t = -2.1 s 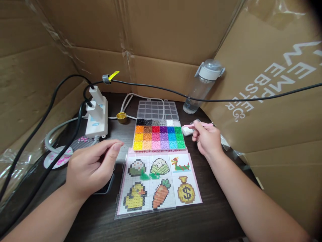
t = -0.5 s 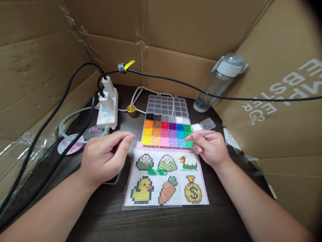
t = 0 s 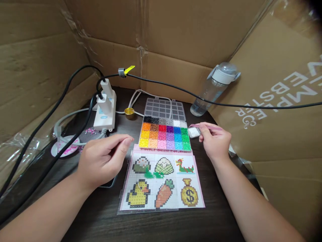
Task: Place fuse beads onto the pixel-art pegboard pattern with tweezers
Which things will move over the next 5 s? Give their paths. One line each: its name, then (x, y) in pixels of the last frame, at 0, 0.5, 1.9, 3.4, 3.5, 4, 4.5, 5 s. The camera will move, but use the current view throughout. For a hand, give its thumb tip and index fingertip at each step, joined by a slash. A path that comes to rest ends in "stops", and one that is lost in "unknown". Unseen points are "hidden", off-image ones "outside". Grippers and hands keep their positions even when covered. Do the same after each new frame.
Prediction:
pink tweezers: (202, 126) (181, 156) (177, 160) (177, 158) (177, 159) (176, 161) (176, 160) (204, 127)
right hand: (200, 124)/(196, 125) (175, 160)/(171, 161) (172, 165)/(169, 167) (170, 163)/(166, 165) (170, 163)/(166, 166) (171, 164)/(166, 167) (171, 162)/(167, 166) (201, 123)/(198, 127)

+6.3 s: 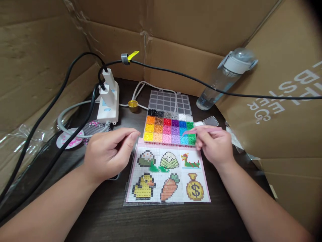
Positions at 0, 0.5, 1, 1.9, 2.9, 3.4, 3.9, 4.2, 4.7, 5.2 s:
pink tweezers: (198, 131) (182, 153) (182, 155) (182, 155) (203, 129) (208, 123) (209, 124) (210, 123) (197, 134) (183, 156)
right hand: (197, 130)/(191, 133) (176, 158)/(172, 161) (175, 160)/(170, 162) (176, 159)/(171, 162) (200, 127)/(196, 131) (205, 118)/(201, 124) (204, 119)/(202, 125) (205, 119)/(202, 125) (194, 133)/(190, 136) (179, 162)/(174, 162)

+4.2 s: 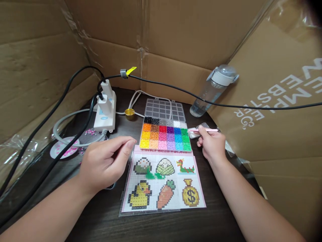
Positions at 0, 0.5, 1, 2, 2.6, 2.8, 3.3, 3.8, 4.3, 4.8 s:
pink tweezers: (203, 130) (191, 140) (179, 162) (180, 158) (204, 129) (203, 129) (203, 130) (207, 129) (189, 162) (188, 162)
right hand: (199, 126)/(197, 132) (189, 139)/(185, 142) (175, 168)/(170, 168) (177, 161)/(173, 163) (201, 124)/(199, 129) (197, 125)/(196, 129) (198, 126)/(197, 130) (204, 125)/(202, 130) (187, 169)/(184, 167) (185, 168)/(183, 168)

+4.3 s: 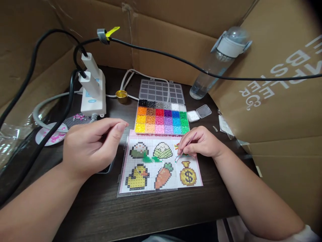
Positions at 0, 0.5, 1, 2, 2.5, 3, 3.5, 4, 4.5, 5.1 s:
pink tweezers: (185, 145) (185, 146) (186, 145) (192, 136) (204, 161) (202, 161) (201, 159) (201, 111) (184, 144) (177, 146)
right hand: (183, 152)/(180, 151) (182, 152)/(179, 151) (183, 150)/(180, 150) (191, 135)/(191, 140) (199, 161)/(196, 164) (194, 162)/(192, 161) (197, 159)/(194, 157) (199, 108)/(193, 112) (178, 145)/(176, 146) (172, 151)/(170, 152)

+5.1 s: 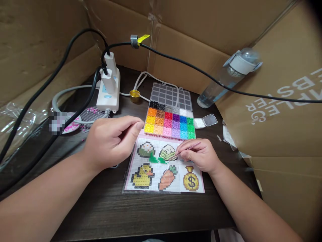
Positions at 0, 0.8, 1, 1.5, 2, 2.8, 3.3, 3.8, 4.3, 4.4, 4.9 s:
pink tweezers: (185, 149) (214, 122) (210, 118) (187, 149) (183, 150) (188, 143) (187, 151) stops
left hand: (141, 127)/(143, 130) (141, 128)/(145, 130) (139, 126)/(144, 129) (139, 125)/(142, 128) (140, 125)/(143, 127) (138, 123)/(140, 125) (135, 122)/(137, 124) stops
right hand: (180, 153)/(177, 154) (213, 115)/(207, 119) (207, 115)/(203, 117) (181, 154)/(179, 157) (178, 154)/(175, 155) (187, 141)/(183, 144) (180, 154)/(174, 158) (180, 154)/(175, 159) (179, 156)/(175, 161) (179, 156)/(175, 161) (180, 153)/(175, 157)

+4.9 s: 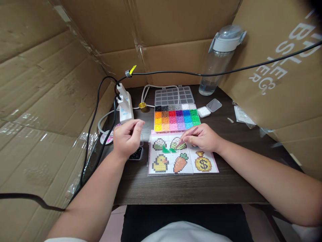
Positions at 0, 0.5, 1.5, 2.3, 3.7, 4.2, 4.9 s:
pink tweezers: (186, 138) (186, 139) (185, 140) (185, 139) (211, 102) (212, 103) (186, 135)
right hand: (181, 140)/(179, 144) (180, 142)/(178, 145) (181, 142)/(179, 146) (180, 142)/(178, 146) (206, 100)/(201, 104) (206, 99)/(202, 105) (182, 136)/(179, 141)

